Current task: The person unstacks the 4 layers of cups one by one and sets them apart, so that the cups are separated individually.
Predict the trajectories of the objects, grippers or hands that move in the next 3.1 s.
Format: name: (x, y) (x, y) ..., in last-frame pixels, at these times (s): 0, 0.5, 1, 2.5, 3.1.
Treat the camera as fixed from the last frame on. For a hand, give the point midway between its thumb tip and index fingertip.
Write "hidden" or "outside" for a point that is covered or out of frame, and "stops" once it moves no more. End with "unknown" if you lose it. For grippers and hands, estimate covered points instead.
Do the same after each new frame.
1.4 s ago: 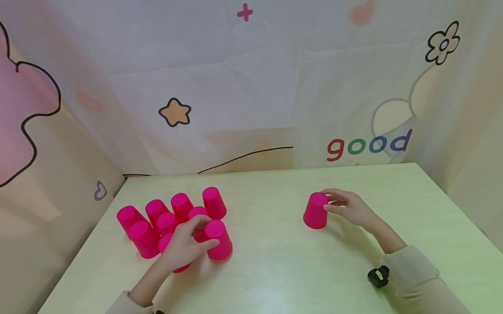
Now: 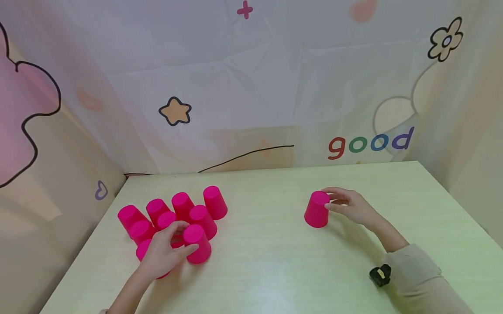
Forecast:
pink plastic cup: (317, 210) (317, 210) (317, 210) (277, 204) (245, 212)

